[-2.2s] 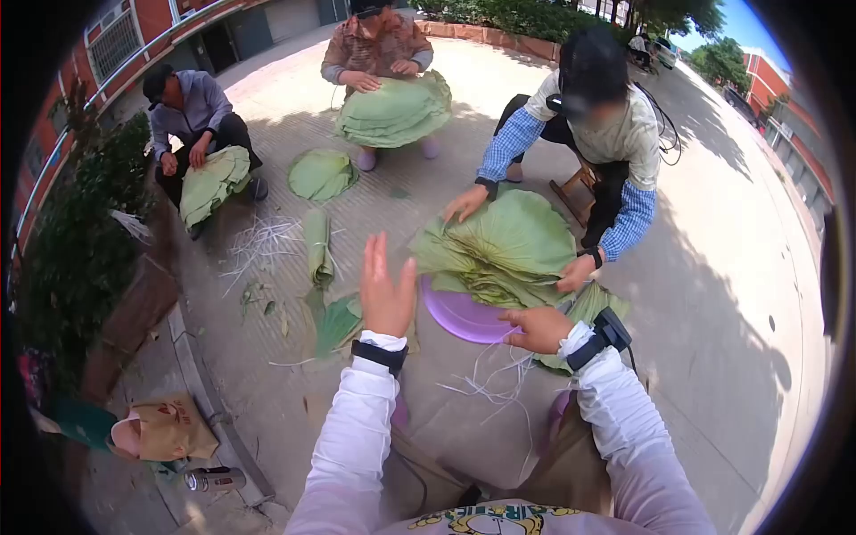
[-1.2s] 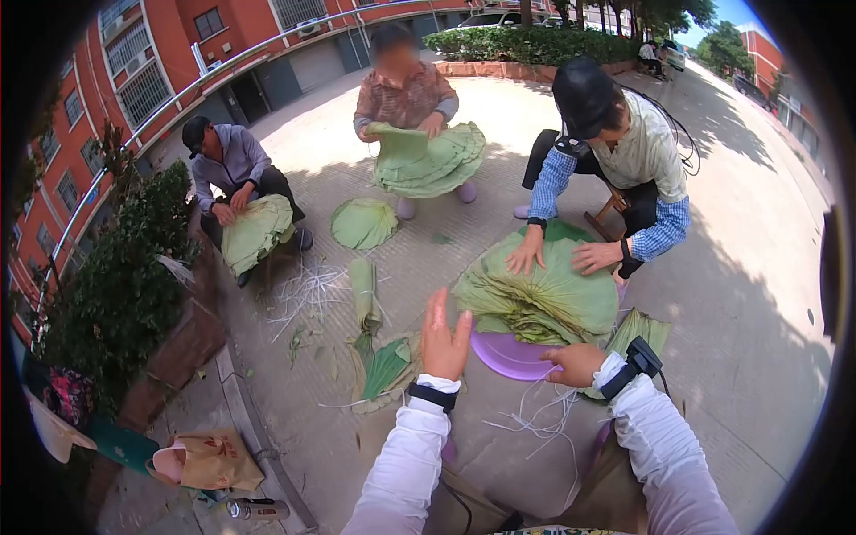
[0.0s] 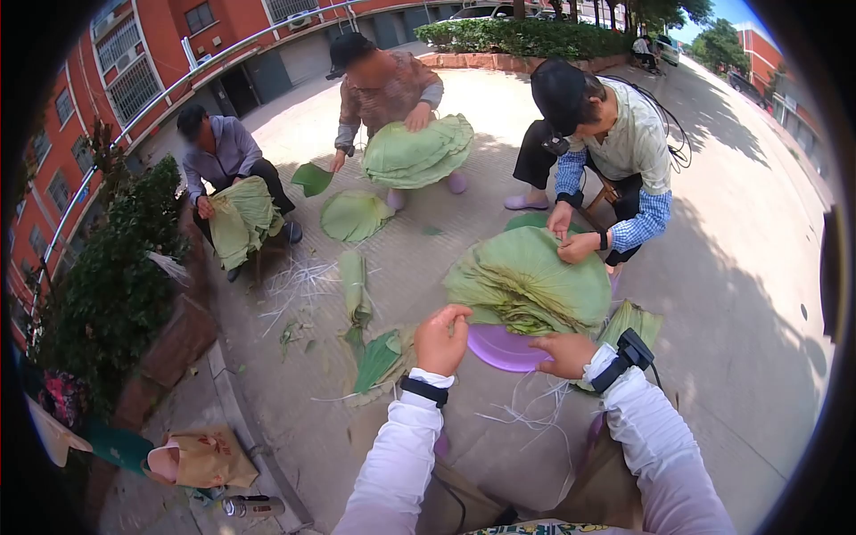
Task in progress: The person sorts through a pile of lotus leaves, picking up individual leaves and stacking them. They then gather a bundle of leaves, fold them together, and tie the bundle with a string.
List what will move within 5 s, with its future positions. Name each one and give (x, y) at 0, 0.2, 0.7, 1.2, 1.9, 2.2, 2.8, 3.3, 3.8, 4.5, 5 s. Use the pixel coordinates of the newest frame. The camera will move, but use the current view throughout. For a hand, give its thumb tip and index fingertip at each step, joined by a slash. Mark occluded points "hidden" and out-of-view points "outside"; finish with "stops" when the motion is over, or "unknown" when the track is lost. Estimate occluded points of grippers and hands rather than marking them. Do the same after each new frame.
left hand: (461, 318)/(466, 314) (463, 311)/(464, 313) (458, 321)/(455, 320) (477, 364)/(473, 350) (487, 368)/(482, 352) (488, 367)/(483, 352) (489, 369)/(485, 354) (409, 330)/(413, 331) unknown
right hand: (542, 368)/(533, 344) (541, 366)/(533, 343) (538, 365)/(530, 342) (537, 365)/(531, 344) (547, 373)/(541, 352) (548, 372)/(542, 352) (546, 375)/(541, 354) (530, 488)/(525, 475) stops

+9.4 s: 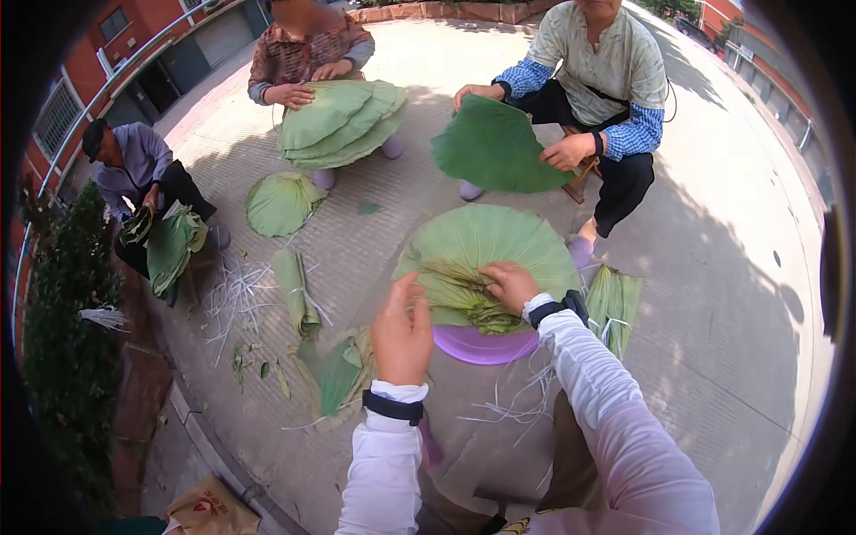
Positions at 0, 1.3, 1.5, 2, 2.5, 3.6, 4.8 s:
bunch of green lotus leaves: (487, 243) (485, 241) (489, 241) (510, 295) (393, 287) (469, 345) (514, 504)
left hand: (418, 301)/(412, 273) (425, 308)/(419, 284) (442, 320)/(437, 301) (445, 323)/(456, 328) (446, 347)/(434, 324) (483, 405)/(474, 374) outside/(443, 530)
right hand: (490, 283)/(484, 270) (515, 270)/(498, 252) (515, 268)/(498, 251) (457, 357)/(448, 332) (473, 353)/(461, 332) (527, 383)/(506, 363) (624, 494)/(624, 468)

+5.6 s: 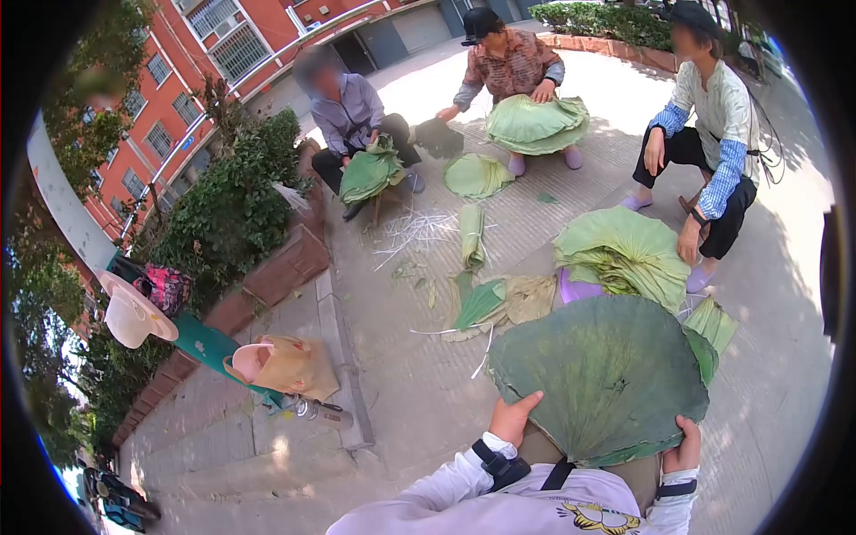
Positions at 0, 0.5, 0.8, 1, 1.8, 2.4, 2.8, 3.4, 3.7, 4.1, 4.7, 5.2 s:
bunch of green lotus leaves: (598, 377) (607, 368) (612, 372) (596, 366) (598, 355) (601, 355) (593, 355) (594, 349) (605, 354) (606, 359) (604, 357) (596, 363)
left hand: (538, 392)/(534, 378) (553, 377)/(541, 360) (562, 376)/(552, 356) (548, 372)/(539, 353) (546, 331)/(534, 303) (550, 394)/(554, 366) (541, 403)/(550, 374) (537, 375)/(550, 380) (541, 394)/(551, 386) (541, 402)/(550, 391) (542, 398)/(550, 389) (534, 380)/(536, 369)
right hand: (681, 419)/(681, 407) (689, 418)/(709, 404) (645, 426)/(638, 413) (647, 402)/(649, 387) (598, 423)/(595, 403) (595, 411)/(588, 397) (590, 406)/(586, 392) (576, 416)/(570, 401) (601, 420)/(608, 404) (646, 420)/(644, 414) (654, 405)/(660, 382) (642, 404)/(633, 376)

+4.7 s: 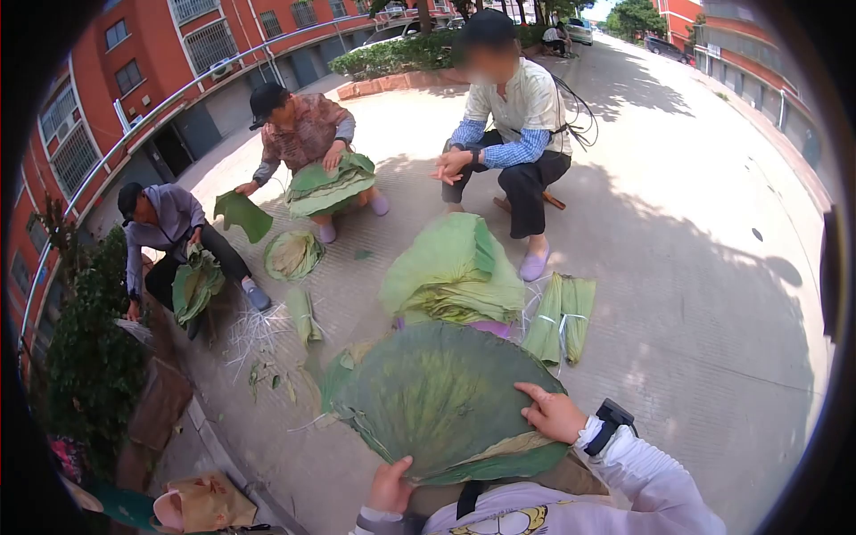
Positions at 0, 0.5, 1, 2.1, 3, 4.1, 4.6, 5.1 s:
bunch of green lotus leaves: (448, 399) (444, 406) (435, 404) (469, 410) (432, 409) (425, 420) (398, 416) (392, 398)
left hand: (408, 459)/(414, 446) (394, 445)/(394, 433) (363, 403)/(362, 396) (437, 411)/(432, 391) (409, 439)/(407, 422) (411, 450)/(404, 430) (419, 449)/(413, 433) (420, 445)/(415, 427)
right hand: (524, 415)/(519, 392) (511, 420)/(485, 403) (493, 432)/(476, 406) (489, 434)/(482, 413) (498, 408)/(497, 362) (482, 434)/(477, 418) (472, 445)/(454, 413) (446, 441)/(442, 404)

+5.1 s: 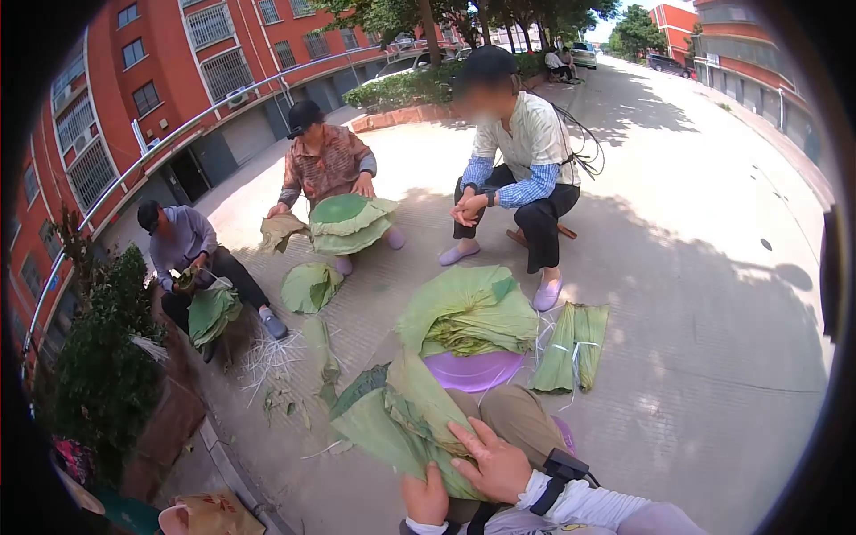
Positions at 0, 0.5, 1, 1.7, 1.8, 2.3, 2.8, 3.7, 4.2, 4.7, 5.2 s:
bunch of green lotus leaves: (408, 421) (412, 413) (413, 415) (424, 429) (416, 415) (379, 432) (308, 455) (309, 485) (295, 485) (309, 419) (355, 382)
left hand: (434, 466)/(430, 449) (430, 461)/(433, 444) (419, 448)/(416, 432) (411, 444)/(413, 429) (397, 443)/(403, 428) (389, 447)/(397, 434) (326, 466)/(332, 456) (315, 487)/(325, 475) (261, 485)/(267, 475) (281, 470)/(290, 449) (378, 412)/(383, 407)
right hand: (460, 462)/(456, 427) (451, 478)/(441, 449) (468, 459)/(471, 418) (466, 469)/(467, 439) (468, 475)/(463, 447) (462, 482)/(434, 450) (395, 493)/(362, 474) (362, 522)/(367, 515) (367, 521)/(357, 507) (369, 490)/(368, 481) (395, 457)/(393, 450)

